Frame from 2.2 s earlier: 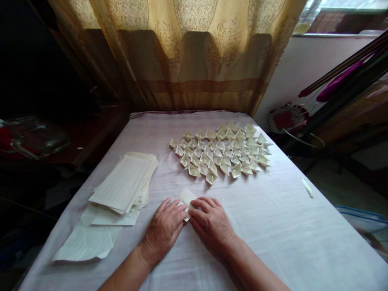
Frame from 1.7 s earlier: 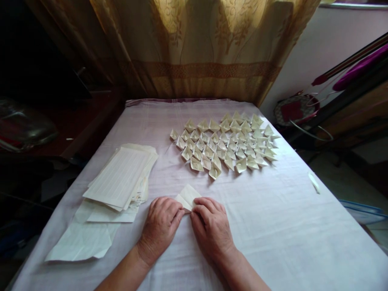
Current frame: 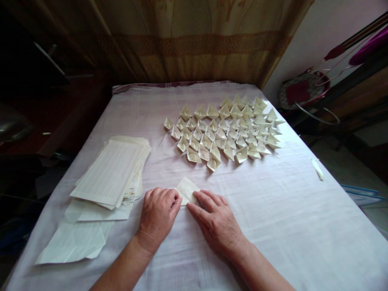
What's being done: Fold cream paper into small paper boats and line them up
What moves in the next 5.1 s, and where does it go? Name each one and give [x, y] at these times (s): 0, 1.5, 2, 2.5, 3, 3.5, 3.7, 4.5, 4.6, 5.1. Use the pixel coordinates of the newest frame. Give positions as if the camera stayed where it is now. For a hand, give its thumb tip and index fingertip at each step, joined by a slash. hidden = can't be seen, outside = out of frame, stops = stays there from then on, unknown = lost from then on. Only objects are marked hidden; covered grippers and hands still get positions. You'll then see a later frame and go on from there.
folded cream paper: [186, 193] [186, 193] [185, 193] [184, 194] [185, 192] [185, 193] [186, 191] [177, 204] stops
left hand: [180, 199]/[177, 203] [179, 197]/[177, 203] [179, 198]/[176, 202] [176, 200]/[172, 202] [191, 225]/[192, 202] [183, 212]/[185, 201] [185, 199]/[183, 205] [167, 226]/[179, 219] stops
right hand: [198, 211]/[188, 204] [197, 212]/[187, 205] [196, 214]/[186, 203] [200, 215]/[189, 207] [198, 215]/[189, 205] [199, 210]/[189, 204] [201, 204]/[190, 199] [187, 213]/[186, 216] [187, 209]/[186, 213] [186, 203]/[186, 209]

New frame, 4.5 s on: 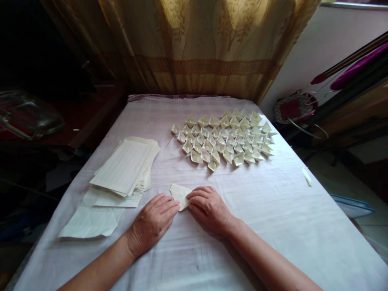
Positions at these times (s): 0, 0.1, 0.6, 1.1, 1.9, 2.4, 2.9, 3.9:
left hand: [172, 214]/[182, 209] [171, 214]/[181, 209] [171, 215]/[182, 208] [169, 216]/[182, 208] [169, 217]/[182, 208] [172, 218]/[184, 210] [171, 219]/[183, 211] [182, 206]/[182, 199]
right hand: [189, 204]/[188, 207] [189, 201]/[189, 205] [188, 197]/[188, 202] [188, 197]/[188, 202] [188, 197]/[188, 201] [187, 199]/[188, 202] [196, 195]/[197, 198] [191, 208]/[185, 203]

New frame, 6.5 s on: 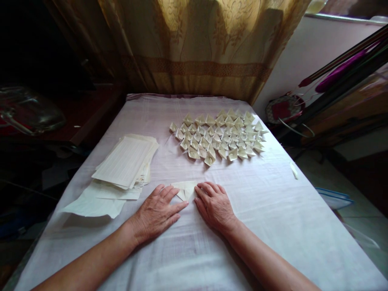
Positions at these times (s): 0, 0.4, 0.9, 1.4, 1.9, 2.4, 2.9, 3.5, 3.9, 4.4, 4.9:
left hand: [181, 215]/[188, 203] [182, 214]/[188, 203] [184, 212]/[187, 204] [181, 197]/[182, 196] [180, 192]/[183, 194] [186, 198]/[187, 191] stops
right hand: [197, 198]/[194, 189] [195, 197]/[192, 190] [196, 196]/[192, 194] [192, 208]/[188, 210] [193, 175]/[187, 175] [205, 194]/[199, 194] [203, 195]/[198, 194] [203, 195]/[198, 194] [203, 195]/[197, 195] [204, 195]/[198, 194] [199, 193]/[196, 194]

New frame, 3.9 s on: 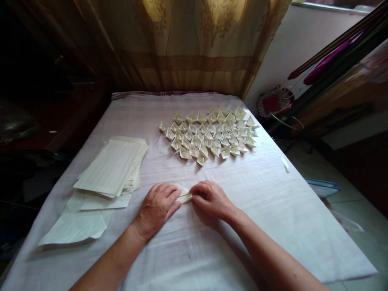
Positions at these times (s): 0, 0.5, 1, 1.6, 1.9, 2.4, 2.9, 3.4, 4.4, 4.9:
left hand: [180, 200]/[182, 192] [180, 203]/[182, 192] [179, 200]/[182, 193] [179, 201]/[182, 193] [181, 205]/[181, 194] [171, 197]/[170, 200] [170, 194]/[167, 197] [167, 193]/[166, 194] [168, 206]/[177, 195] [167, 212]/[174, 197]
right hand: [196, 196]/[191, 196] [197, 196]/[191, 196] [193, 194]/[189, 196] [194, 196]/[187, 195] [190, 194]/[186, 195] [191, 191]/[191, 196] [191, 188]/[193, 194] [191, 188]/[193, 194] [188, 189]/[189, 190] [189, 191]/[184, 184]

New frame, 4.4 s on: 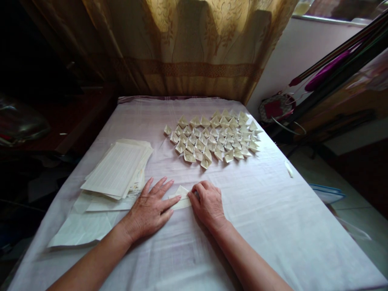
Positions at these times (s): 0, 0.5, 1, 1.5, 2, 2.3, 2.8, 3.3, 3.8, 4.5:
folded cream paper: [182, 197] [182, 198] [183, 198] [187, 199] [189, 193] [192, 188] [183, 200] [183, 196] stops
left hand: [172, 209]/[181, 198] [172, 216]/[178, 201] [170, 216]/[176, 201] [185, 196]/[184, 193] [190, 189]/[190, 190] [192, 188]/[187, 190] [173, 203]/[177, 206] [172, 200]/[171, 203] [173, 198]/[169, 203] [173, 198]/[172, 199]
right hand: [191, 192]/[193, 193] [193, 194]/[188, 188] [198, 207]/[193, 192] [202, 207]/[196, 193] [203, 204]/[202, 185] [198, 192]/[193, 194] [192, 204]/[188, 204] [195, 197]/[196, 202] [195, 196]/[197, 202] [189, 199]/[190, 199]

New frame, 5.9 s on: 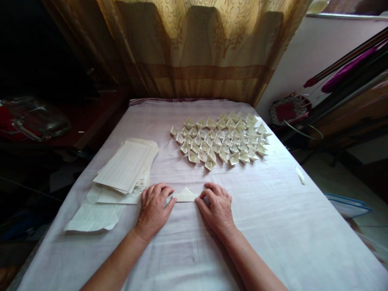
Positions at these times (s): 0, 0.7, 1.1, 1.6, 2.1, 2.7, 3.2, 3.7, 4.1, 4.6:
folded cream paper: [186, 196] [185, 195] [180, 198] [185, 199] [189, 194] [188, 193] [187, 194] [189, 193] [198, 200] [198, 195]
left hand: [173, 198]/[173, 194] [175, 201]/[175, 199] [174, 199]/[177, 195] [173, 198]/[178, 201] [188, 205]/[192, 204] [184, 211]/[194, 207] [186, 211]/[194, 207] [189, 210]/[194, 208] [195, 216]/[195, 214] [196, 209]/[198, 208]
right hand: [200, 198]/[201, 199] [195, 200]/[195, 187] [192, 199]/[190, 197] [196, 201]/[193, 200] [198, 204]/[194, 202] [200, 202]/[197, 203] [203, 202]/[198, 202] [203, 198]/[195, 190] [207, 208]/[199, 189] [207, 194]/[202, 194]

